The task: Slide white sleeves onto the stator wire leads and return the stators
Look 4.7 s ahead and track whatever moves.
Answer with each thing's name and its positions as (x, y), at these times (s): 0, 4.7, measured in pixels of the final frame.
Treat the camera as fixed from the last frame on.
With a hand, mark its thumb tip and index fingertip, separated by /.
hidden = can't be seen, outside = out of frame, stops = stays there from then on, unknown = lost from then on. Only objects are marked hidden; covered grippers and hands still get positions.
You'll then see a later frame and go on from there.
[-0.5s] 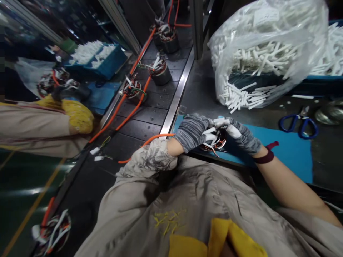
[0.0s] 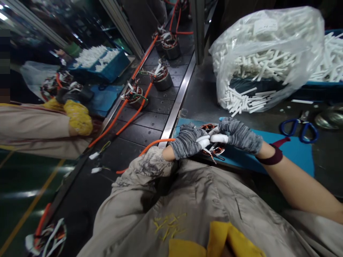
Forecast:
right hand: (210, 139)/(207, 139) (220, 151)/(216, 143)

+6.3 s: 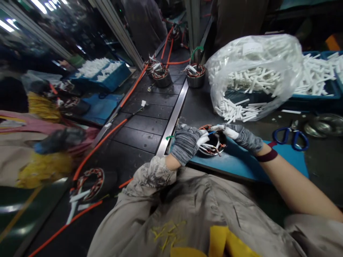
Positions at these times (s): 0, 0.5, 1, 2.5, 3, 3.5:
right hand: (220, 131)/(209, 131) (213, 143)/(209, 140) (227, 135)/(224, 133) (218, 131)/(215, 135) (233, 110)/(234, 102) (244, 136)/(241, 133)

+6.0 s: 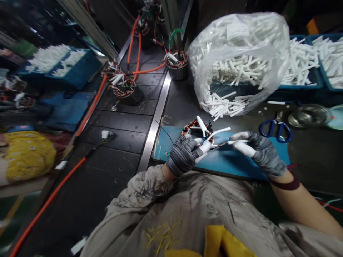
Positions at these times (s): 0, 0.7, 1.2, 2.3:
white insulating sleeve: (235, 142) (225, 151) (221, 150) hidden
right hand: (233, 144)/(231, 140) (227, 153)/(234, 164) (221, 150)/(220, 150) (243, 136)/(241, 123)

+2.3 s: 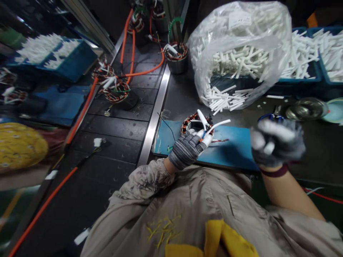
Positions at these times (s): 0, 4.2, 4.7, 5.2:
copper-wound stator with orange cable and green wire: (121, 94) (112, 116) (131, 130) (201, 135)
left hand: (204, 143)/(211, 136) (119, 121)/(107, 118) (136, 133)/(131, 133) (193, 133)/(199, 116)

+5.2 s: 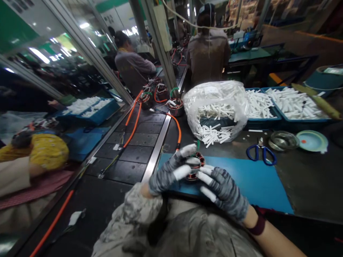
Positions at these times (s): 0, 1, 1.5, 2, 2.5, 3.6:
copper-wound stator with orange cable and green wire: (193, 166) (205, 172) (203, 172) (203, 171) (208, 172) (195, 166)
left hand: (188, 165)/(192, 149) (204, 176)/(203, 165) (198, 177)/(195, 170) (199, 175)/(195, 172) (217, 173)/(210, 166) (194, 192)/(194, 170)
right hand: (204, 186)/(196, 175) (217, 181)/(205, 172) (198, 177)/(199, 177) (199, 174)/(200, 174) (212, 169)/(213, 165) (217, 134)/(219, 138)

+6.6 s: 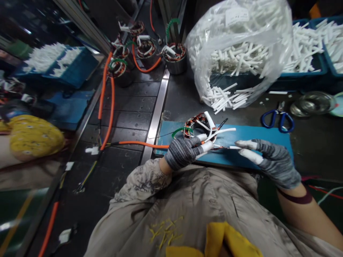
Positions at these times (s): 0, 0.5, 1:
white insulating sleeve: (235, 148) (223, 147) (216, 148)
right hand: (241, 152)/(236, 145) (232, 151)/(222, 146) (220, 144)/(217, 156)

